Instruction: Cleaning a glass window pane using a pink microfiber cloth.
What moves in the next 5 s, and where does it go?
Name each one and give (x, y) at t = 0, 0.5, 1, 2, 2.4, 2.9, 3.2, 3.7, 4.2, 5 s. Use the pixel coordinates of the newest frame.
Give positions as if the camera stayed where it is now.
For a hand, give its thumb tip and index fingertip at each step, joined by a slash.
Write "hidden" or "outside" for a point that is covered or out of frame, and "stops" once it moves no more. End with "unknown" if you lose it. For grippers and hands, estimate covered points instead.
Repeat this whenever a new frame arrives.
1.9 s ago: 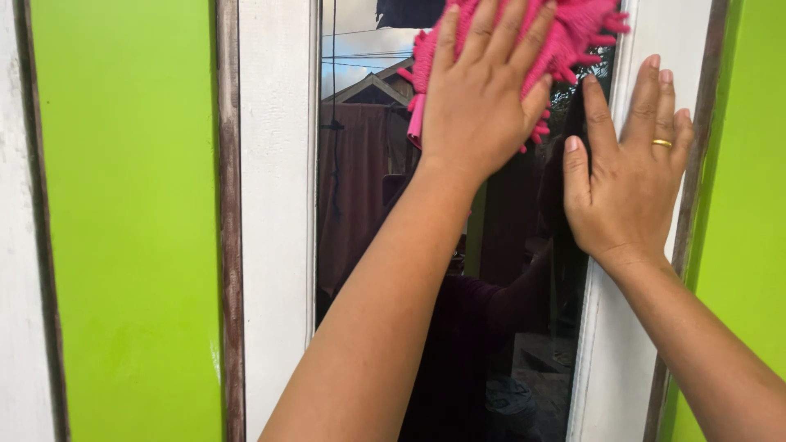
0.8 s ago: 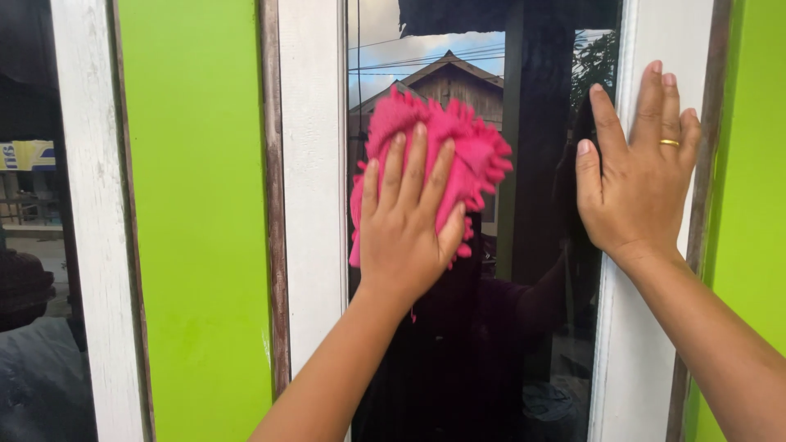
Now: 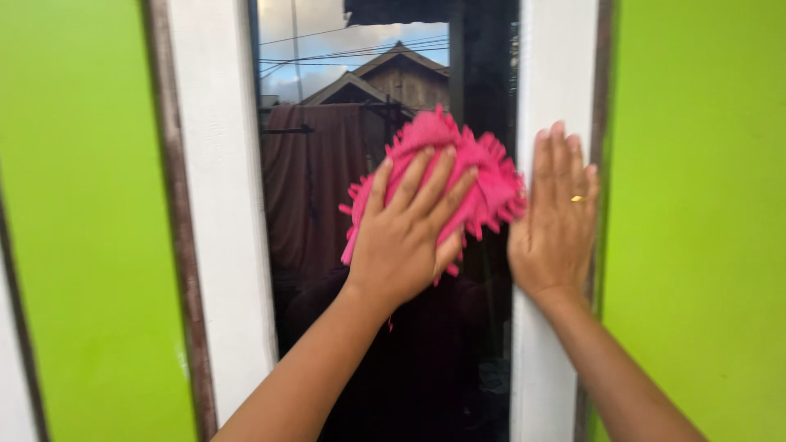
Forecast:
pink microfiber cloth: (430, 190) (486, 169) (375, 85) (246, 156) (261, 241) (261, 243) (242, 108) (240, 116) (251, 213) (237, 99)
left hand: (463, 233)/(471, 168) (521, 213)/(542, 147) (404, 121)/(406, 53) (288, 180)/(259, 110) (300, 262)/(273, 199) (302, 259)/(283, 198) (292, 131)/(260, 58) (288, 141)/(252, 67) (296, 232)/(265, 171) (289, 114)/(252, 53)
right hand: (521, 194)/(548, 132) (515, 235)/(544, 184) (511, 238)/(544, 175) (524, 237)/(558, 172) (529, 235)/(564, 170) stops

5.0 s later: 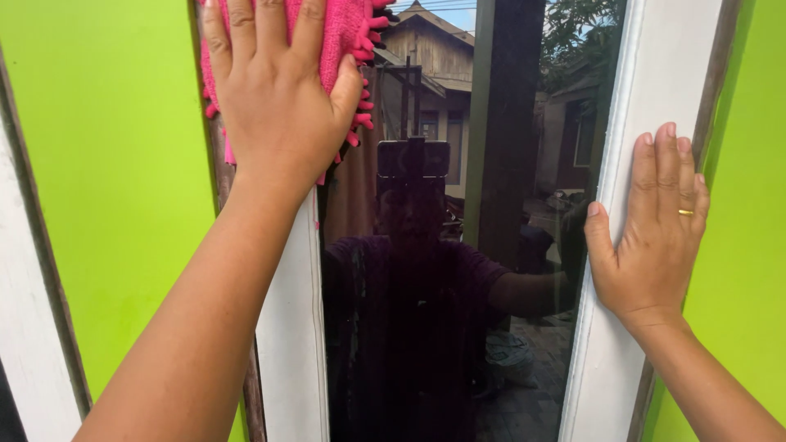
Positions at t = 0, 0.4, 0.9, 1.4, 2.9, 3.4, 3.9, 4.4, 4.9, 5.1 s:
pink microfiber cloth: (289, 43) (294, 95) (309, 214) (310, 233) (314, 363) (321, 320) (403, 192) (423, 275) (397, 313) (400, 268)
left hand: (344, 64)/outside (351, 128)/(315, 44) (356, 233)/(327, 169) (356, 254)/(331, 190) (352, 368)/(335, 324) (355, 335)/(342, 281) (442, 217)/(430, 149) (459, 310)/(461, 249) (434, 341)/(422, 280) (445, 286)/(423, 225)
right hand: (596, 209)/(650, 136) (597, 210)/(649, 137) (600, 210)/(655, 137) (601, 210)/(655, 137) (593, 211)/(646, 142) (598, 212)/(651, 138) (613, 218)/(665, 147) (608, 218)/(661, 151) (593, 214)/(642, 145) (590, 216)/(640, 146)

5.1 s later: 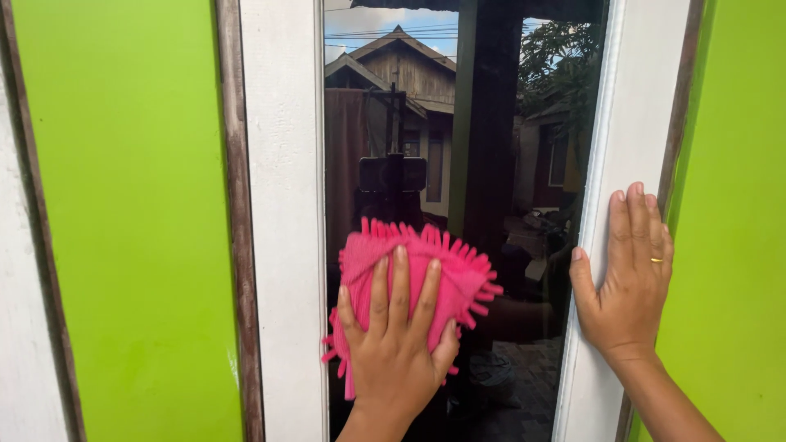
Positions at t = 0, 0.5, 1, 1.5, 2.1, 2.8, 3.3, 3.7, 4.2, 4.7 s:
pink microfiber cloth: (409, 301) (503, 237) (543, 289) (586, 312) (617, 309) (625, 313) (638, 270) (647, 240) (639, 281) (643, 235)
left hand: (450, 317)/(431, 261) (539, 266)/(527, 202) (586, 309)/(562, 252) (591, 301)/(585, 266) (362, 300)/(345, 249) (370, 298)/(355, 248) (375, 294)/(360, 245) stops
right hand: (579, 252)/(621, 193) (599, 252)/(624, 198) (629, 260)/(627, 211) (601, 328)/(588, 276) (576, 317)/(584, 279) (574, 317)/(600, 271) (588, 283)/(613, 229) (589, 254)/(619, 196) (585, 294)/(612, 239) (593, 249)/(616, 188)

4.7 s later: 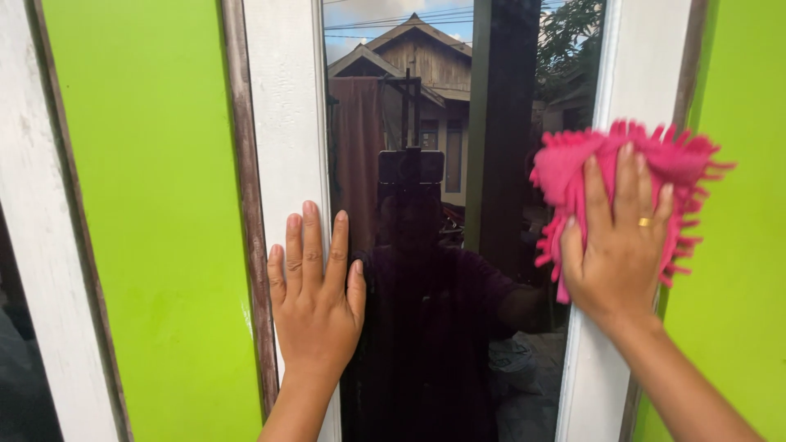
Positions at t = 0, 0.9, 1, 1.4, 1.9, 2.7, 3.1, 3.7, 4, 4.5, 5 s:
pink microfiber cloth: (621, 206) (539, 269) (535, 287) (522, 344) (558, 224) (551, 244) (500, 347) (469, 287) (534, 186) (559, 210) (451, 285)
left hand: (355, 263)/(338, 215) (354, 266)/(338, 218) (356, 266)/(339, 218) (362, 267)/(345, 216) (360, 268)/(344, 215) (359, 269)/(341, 216) (356, 275)/(338, 220) stops
right hand: (573, 222)/(594, 160) (492, 279)/(518, 229) (491, 303)/(517, 254) (479, 356)/(501, 310) (517, 239)/(534, 173) (502, 262)/(530, 200) (462, 373)/(475, 318) (446, 323)/(422, 268) (494, 211)/(495, 137) (502, 218)/(546, 153) (402, 315)/(420, 250)

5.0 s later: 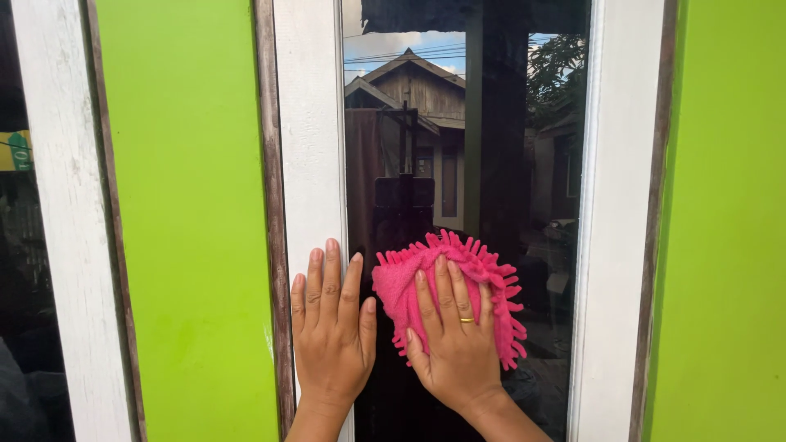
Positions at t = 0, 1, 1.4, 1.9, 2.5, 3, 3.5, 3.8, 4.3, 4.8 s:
pink microfiber cloth: (450, 302) (409, 306) (400, 211) (476, 218) (390, 271) (300, 204) (311, 308) (314, 298) (307, 129) (309, 152)
left hand: (367, 297)/(354, 254) (446, 328)/(416, 273) (443, 232)/(403, 173) (499, 242)/(502, 191) (395, 292)/(408, 254) (321, 226)/(313, 173) (342, 319)/(321, 273) (342, 312)/(325, 263) (345, 152)/(324, 93) (345, 174)/(323, 119)
right hand: (408, 329)/(423, 272) (564, 268)/(598, 215) (559, 275)/(587, 222) (559, 274)/(590, 221) (554, 277)/(578, 224) (548, 277)/(576, 223) (553, 281)/(582, 226) (553, 281)/(583, 225) (545, 277)/(572, 224) (538, 276)/(563, 226)

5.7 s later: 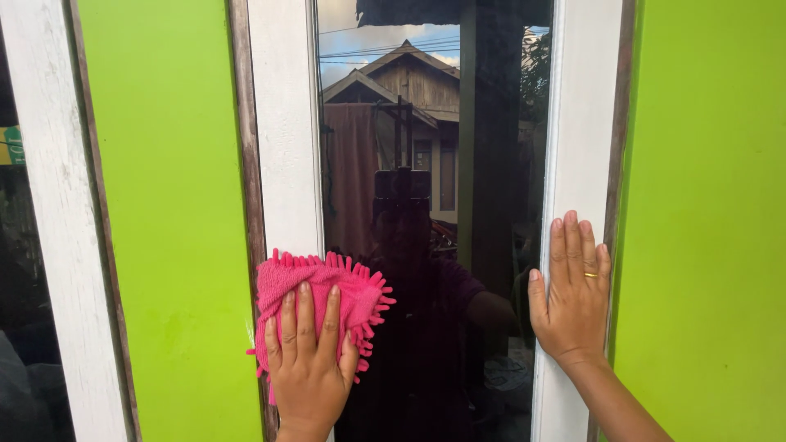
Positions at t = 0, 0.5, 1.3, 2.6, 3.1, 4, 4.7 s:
pink microfiber cloth: (319, 319) (350, 201) (386, 222) (380, 62) (384, 76) (502, 111) (507, 202)
left hand: (346, 332)/(331, 290) (384, 211)/(361, 163) (422, 243)/(403, 195) (425, 84)/(397, 19) (424, 95)/(394, 31) (533, 150)/(540, 106) (534, 242)/(540, 195)
right hand: (536, 273)/(560, 222) (543, 272)/(566, 220) (548, 272)/(572, 220) (550, 279)/(569, 226) (549, 197)/(576, 146) (562, 201)/(572, 153) (569, 199)/(599, 146)

